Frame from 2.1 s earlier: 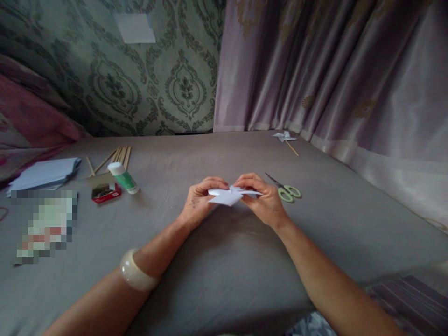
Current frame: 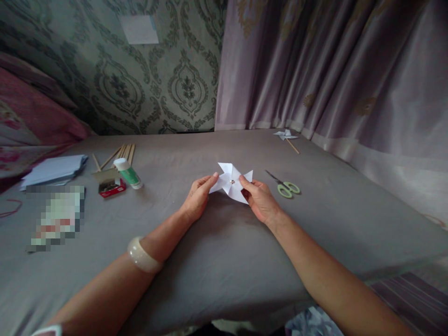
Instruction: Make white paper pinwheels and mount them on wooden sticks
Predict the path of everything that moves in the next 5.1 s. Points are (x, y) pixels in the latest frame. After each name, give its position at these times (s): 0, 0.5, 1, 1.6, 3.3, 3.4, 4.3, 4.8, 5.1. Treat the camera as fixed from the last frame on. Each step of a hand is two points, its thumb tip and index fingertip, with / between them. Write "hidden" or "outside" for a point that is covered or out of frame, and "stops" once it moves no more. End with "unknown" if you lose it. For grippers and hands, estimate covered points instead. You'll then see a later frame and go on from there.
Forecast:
white paper pinwheel: (232, 182) (236, 190) (236, 191) (231, 194) (229, 198) stops
right hand: (238, 177)/(234, 181) (248, 180)/(249, 177) (236, 199)/(238, 189) (237, 199)/(233, 186) unknown

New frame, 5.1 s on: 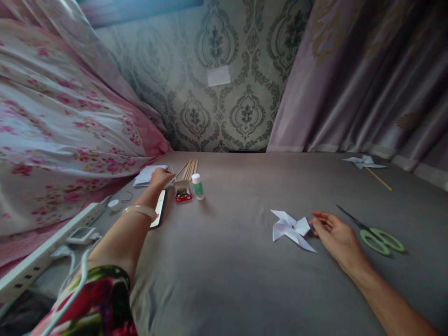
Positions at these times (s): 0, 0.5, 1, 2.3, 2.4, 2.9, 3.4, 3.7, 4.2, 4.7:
wooden stick: (173, 173) (177, 170) (156, 133) (270, 191) (273, 193) (279, 200) (256, 230) (244, 219) stops
left hand: (175, 176)/(172, 177) (177, 181)/(174, 178) (173, 148)/(175, 150) (275, 222)/(276, 221) (276, 224)/(278, 225) (280, 227)/(280, 230) (256, 199)/(258, 196) (242, 189)/(246, 186) (245, 191)/(249, 194) (246, 193)/(247, 190)
right hand: (312, 220)/(311, 215) (310, 219)/(309, 215) (310, 218)/(308, 213) (312, 209)/(306, 208) (301, 207)/(297, 208) (277, 198)/(274, 199) (251, 226)/(248, 227) (307, 213)/(301, 217) (294, 229)/(290, 218) (297, 232)/(296, 228)

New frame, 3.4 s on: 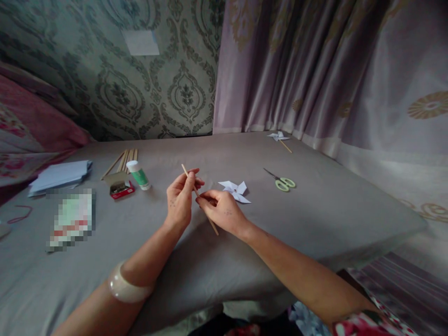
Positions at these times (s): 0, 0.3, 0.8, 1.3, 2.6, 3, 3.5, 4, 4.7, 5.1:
white paper pinwheel: (235, 191) (235, 191) (233, 192) (233, 193) (262, 126) (259, 128) (254, 125) (254, 123) (251, 117) (251, 117)
wooden stick: (200, 200) (188, 193) (191, 193) (189, 193) (239, 127) (239, 127) (241, 126) (241, 126) (236, 128) (234, 134)
left hand: (195, 172)/(199, 171) (179, 165)/(186, 164) (184, 168)/(190, 171) (185, 168)/(187, 167) (246, 124)/(246, 128) (245, 128)/(244, 130) (248, 128)/(247, 129) (247, 128)/(246, 129) (244, 131)/(243, 130) (245, 134)/(245, 132)
right hand: (196, 198)/(195, 201) (241, 179)/(238, 183) (235, 193)/(232, 187) (236, 195)/(236, 192) (258, 124)/(250, 138) (253, 123)/(248, 139) (251, 125)/(246, 139) (250, 124)/(245, 140) (246, 124)/(245, 134) (248, 123)/(248, 134)

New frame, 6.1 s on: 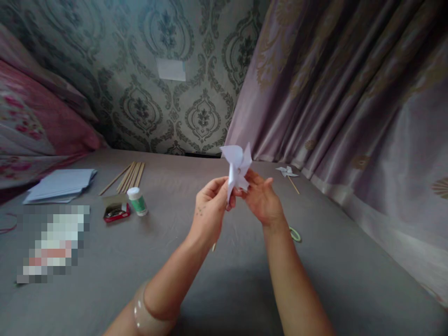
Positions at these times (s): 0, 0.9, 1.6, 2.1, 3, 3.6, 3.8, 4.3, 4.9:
white paper pinwheel: (237, 169) (206, 160) (230, 165) (264, 182) (290, 204) (290, 203) (291, 205) (293, 206) (225, 163)
wooden stick: (223, 211) (201, 199) (217, 203) (241, 200) (245, 214) (245, 213) (246, 213) (247, 214) (214, 205)
left hand: (236, 184)/(236, 186) (207, 174)/(205, 172) (228, 181)/(229, 180) (252, 197)/(253, 187) (264, 209)/(277, 202) (264, 211)/(279, 202) (264, 212)/(281, 203) (265, 213)/(281, 205) (224, 179)/(225, 181)
right hand: (264, 177)/(242, 175) (197, 227)/(202, 231) (245, 185)/(244, 188) (264, 184)/(261, 173) (284, 194)/(279, 197) (282, 196)/(280, 199) (283, 198)/(282, 201) (284, 198)/(285, 201) (251, 184)/(245, 178)

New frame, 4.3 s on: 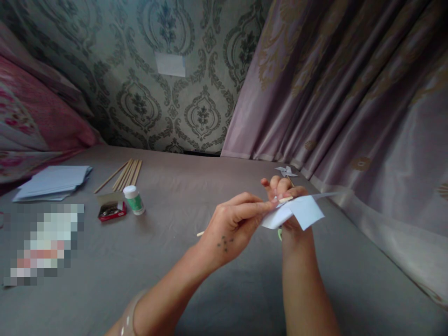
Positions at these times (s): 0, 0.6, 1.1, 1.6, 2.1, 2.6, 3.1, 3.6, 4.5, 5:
white paper pinwheel: (295, 208) (224, 162) (195, 159) (228, 163) (239, 180) (250, 190) (245, 186) (246, 186) (254, 192) (234, 175)
wooden stick: (247, 216) (212, 205) (194, 202) (218, 200) (221, 208) (231, 216) (228, 215) (228, 215) (232, 219) (222, 209)
left hand: (266, 215)/(283, 206) (224, 179)/(224, 181) (199, 172)/(196, 174) (225, 218)/(224, 216) (217, 231)/(217, 229) (226, 243)/(225, 240) (226, 241)/(225, 237) (223, 239)/(224, 236) (224, 242)/(225, 241) (222, 236)/(221, 230)
right hand: (286, 199)/(287, 203) (251, 185)/(245, 178) (189, 231)/(192, 237) (206, 225)/(208, 235) (275, 207)/(270, 203) (290, 214)/(290, 187) (268, 230)/(253, 227) (255, 255)/(239, 249) (267, 227)/(260, 210) (255, 245)/(243, 243)

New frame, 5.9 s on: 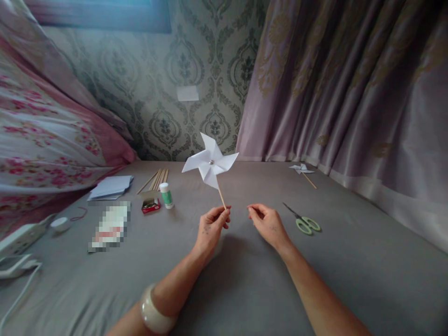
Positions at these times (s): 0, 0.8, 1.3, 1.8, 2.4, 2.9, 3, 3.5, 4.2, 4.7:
white paper pinwheel: (211, 161) (218, 168) (153, 180) (121, 185) (183, 168) (205, 165) (203, 165) (214, 165) (228, 170) (230, 169)
wooden stick: (221, 193) (225, 198) (184, 193) (168, 191) (204, 195) (215, 196) (213, 193) (219, 194) (226, 198) (228, 199)
left hand: (231, 210)/(232, 209) (235, 215)/(236, 215) (199, 197)/(201, 198) (187, 194)/(188, 194) (219, 206)/(222, 206) (225, 211)/(228, 211) (225, 210)/(227, 211) (228, 214)/(231, 213) (232, 216)/(234, 217) (233, 218)/(235, 219)
right hand: (249, 208)/(246, 210) (253, 183)/(248, 176) (240, 196)/(237, 189) (237, 206)/(234, 200) (222, 189)/(215, 177) (233, 191)/(220, 185) (230, 222)/(219, 229) (245, 172)/(232, 157) (263, 193)/(249, 193) (261, 187)/(246, 174)

